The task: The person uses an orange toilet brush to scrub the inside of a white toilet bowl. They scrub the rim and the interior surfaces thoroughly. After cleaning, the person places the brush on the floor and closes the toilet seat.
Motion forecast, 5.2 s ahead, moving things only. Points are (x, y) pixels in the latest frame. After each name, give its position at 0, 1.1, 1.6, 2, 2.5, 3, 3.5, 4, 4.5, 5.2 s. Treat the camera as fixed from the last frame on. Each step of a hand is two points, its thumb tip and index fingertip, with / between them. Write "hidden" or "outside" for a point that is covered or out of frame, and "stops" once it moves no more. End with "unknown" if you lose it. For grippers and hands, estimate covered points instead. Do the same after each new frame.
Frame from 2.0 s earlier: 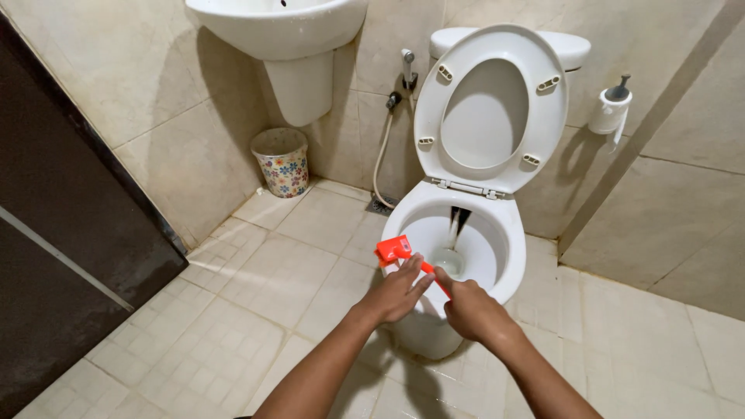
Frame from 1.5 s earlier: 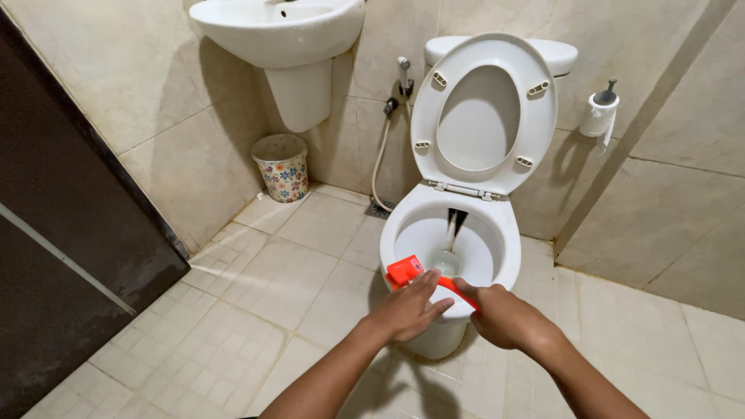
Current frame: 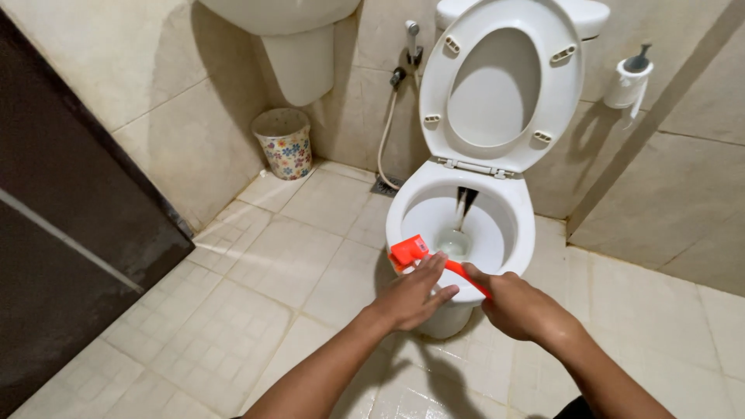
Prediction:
orange toilet brush: (417, 251) (414, 196) (418, 216) (447, 243) (439, 253) (435, 243) (440, 261) (431, 250) (443, 255) (439, 246)
left hand: (455, 290)/(440, 256) (431, 231)/(426, 207) (449, 252)/(447, 233) (479, 286)/(477, 259) (469, 296)/(468, 273) (459, 279)/(456, 266) (474, 306)/(471, 281) (462, 287)/(456, 267) (480, 287)/(469, 275) (471, 274)/(462, 275)
right hand: (495, 303)/(462, 263) (450, 256)/(441, 221) (467, 278)/(464, 239) (493, 302)/(488, 268) (469, 294)/(472, 277) (453, 289)/(461, 278) (476, 308)/(476, 287) (461, 290)/(462, 273) (470, 284)/(475, 275) (472, 294)/(467, 274)

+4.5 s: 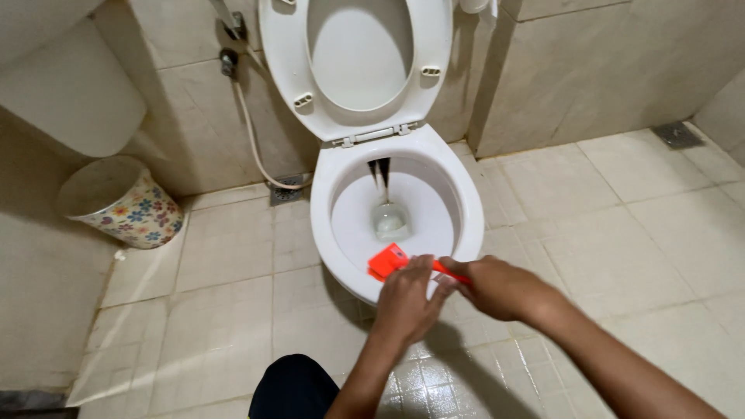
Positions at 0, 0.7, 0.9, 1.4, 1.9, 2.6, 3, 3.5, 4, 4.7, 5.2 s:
orange toilet brush: (397, 260) (386, 249) (391, 253) (385, 251) (387, 249) (369, 244) (396, 259) (391, 255) (392, 251) (406, 252) (395, 241)
left hand: (455, 278)/(432, 263) (438, 267)/(423, 266) (438, 268)/(421, 254) (433, 264)/(418, 266) (428, 264)/(416, 254) (416, 253)/(399, 250) (444, 269)/(428, 250) (429, 267)/(420, 253) (433, 271)/(419, 251) (439, 266)/(432, 250) (433, 260)/(420, 242)
right hand: (445, 279)/(439, 262) (446, 283)/(427, 262) (449, 278)/(431, 257) (439, 285)/(444, 289) (435, 289)/(429, 272) (417, 275)/(417, 269) (458, 276)/(437, 255) (448, 281)/(429, 260) (446, 280)/(429, 256) (466, 277)/(443, 254) (450, 272)/(433, 251)

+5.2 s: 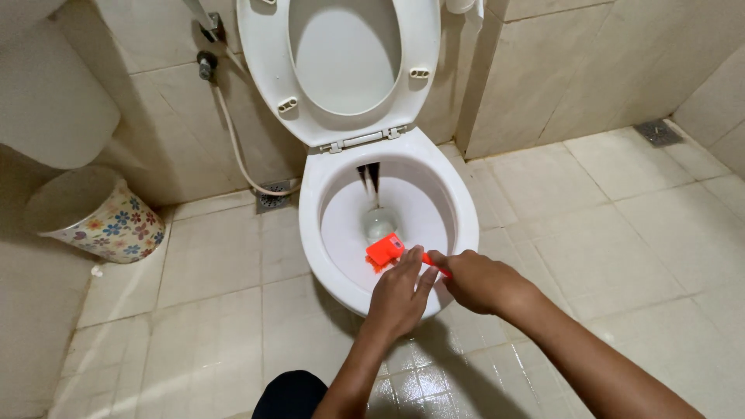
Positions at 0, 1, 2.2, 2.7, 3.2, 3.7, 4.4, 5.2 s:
left hand: (434, 268)/(419, 249) (445, 263)/(428, 249) (452, 279)/(428, 272) (452, 283)/(428, 269) (454, 280)/(431, 269) (450, 276)/(433, 268) (440, 270)/(422, 261) (439, 271)/(419, 256)
right hand: (452, 281)/(433, 259) (458, 280)/(453, 274) (455, 323)/(451, 293) (455, 326)/(448, 295) (472, 313)/(451, 282) (477, 323)/(457, 285) (480, 302)/(441, 274) (481, 294)/(440, 269)

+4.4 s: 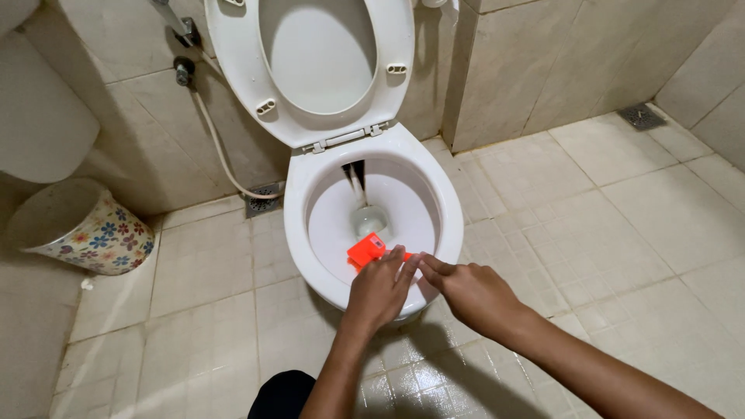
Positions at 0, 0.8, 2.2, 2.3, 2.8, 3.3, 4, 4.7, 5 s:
orange toilet brush: (375, 250) (374, 249) (356, 251) (349, 246) (378, 252) (371, 247) (376, 252) (367, 254) (351, 245)
left hand: (417, 258)/(401, 251) (416, 259)/(397, 246) (402, 256)/(382, 238) (390, 254)/(375, 238) (416, 263)/(402, 238) (406, 259)/(390, 240) (414, 257)/(403, 245) (415, 259)/(397, 245) (399, 254)/(377, 242)
right hand: (459, 286)/(419, 262) (459, 278)/(418, 257) (433, 256)/(405, 245) (421, 260)/(400, 253) (454, 250)/(420, 242) (438, 260)/(413, 250) (441, 252)/(423, 253) (451, 258)/(418, 248) (417, 267)/(396, 254)

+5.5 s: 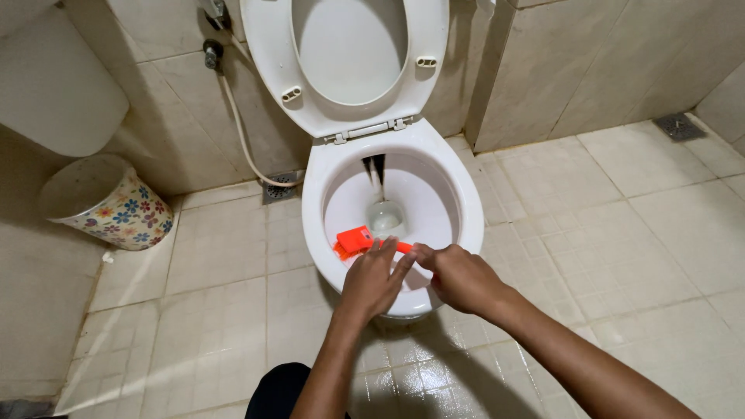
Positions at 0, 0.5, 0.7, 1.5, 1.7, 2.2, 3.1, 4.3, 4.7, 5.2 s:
orange toilet brush: (363, 241) (378, 248) (366, 245) (370, 247) (394, 255) (391, 253) (390, 245) (394, 237) (400, 238) (393, 244)
left hand: (414, 254)/(392, 239) (434, 261)/(409, 241) (426, 263)/(399, 243) (425, 264)/(398, 244) (438, 270)/(426, 247) (456, 280)/(431, 257) (456, 265)/(428, 250) (465, 244)/(431, 259) (463, 242)/(435, 257) (470, 249)/(426, 268)
right hand: (442, 276)/(414, 262) (463, 267)/(431, 248) (441, 284)/(417, 253) (452, 279)/(419, 254) (497, 273)/(445, 255) (500, 295)/(454, 272) (492, 284)/(458, 274) (489, 272)/(451, 260) (487, 273)/(449, 255) (486, 277)/(458, 268)

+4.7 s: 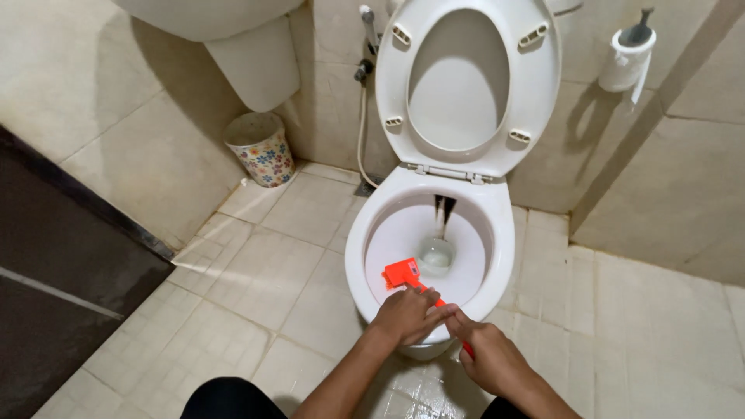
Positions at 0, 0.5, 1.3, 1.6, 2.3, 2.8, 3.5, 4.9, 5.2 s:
orange toilet brush: (409, 275) (402, 277) (385, 245) (384, 260) (394, 229) (389, 233) (385, 249) (391, 247) (403, 256)
left hand: (455, 308)/(432, 309) (460, 318)/(422, 315) (397, 289)/(406, 262) (399, 299)/(409, 272) (394, 275)/(410, 248) (386, 280)/(406, 254) (387, 288)/(408, 265) (402, 281)/(423, 261) (416, 294)/(441, 271)
right hand: (470, 351)/(445, 315) (465, 353)/(446, 330) (408, 302)/(411, 276) (422, 316)/(416, 285) (398, 276)/(404, 267) (401, 287)/(407, 269) (413, 306)/(408, 280) (442, 303)/(429, 270) (466, 310)/(442, 281)

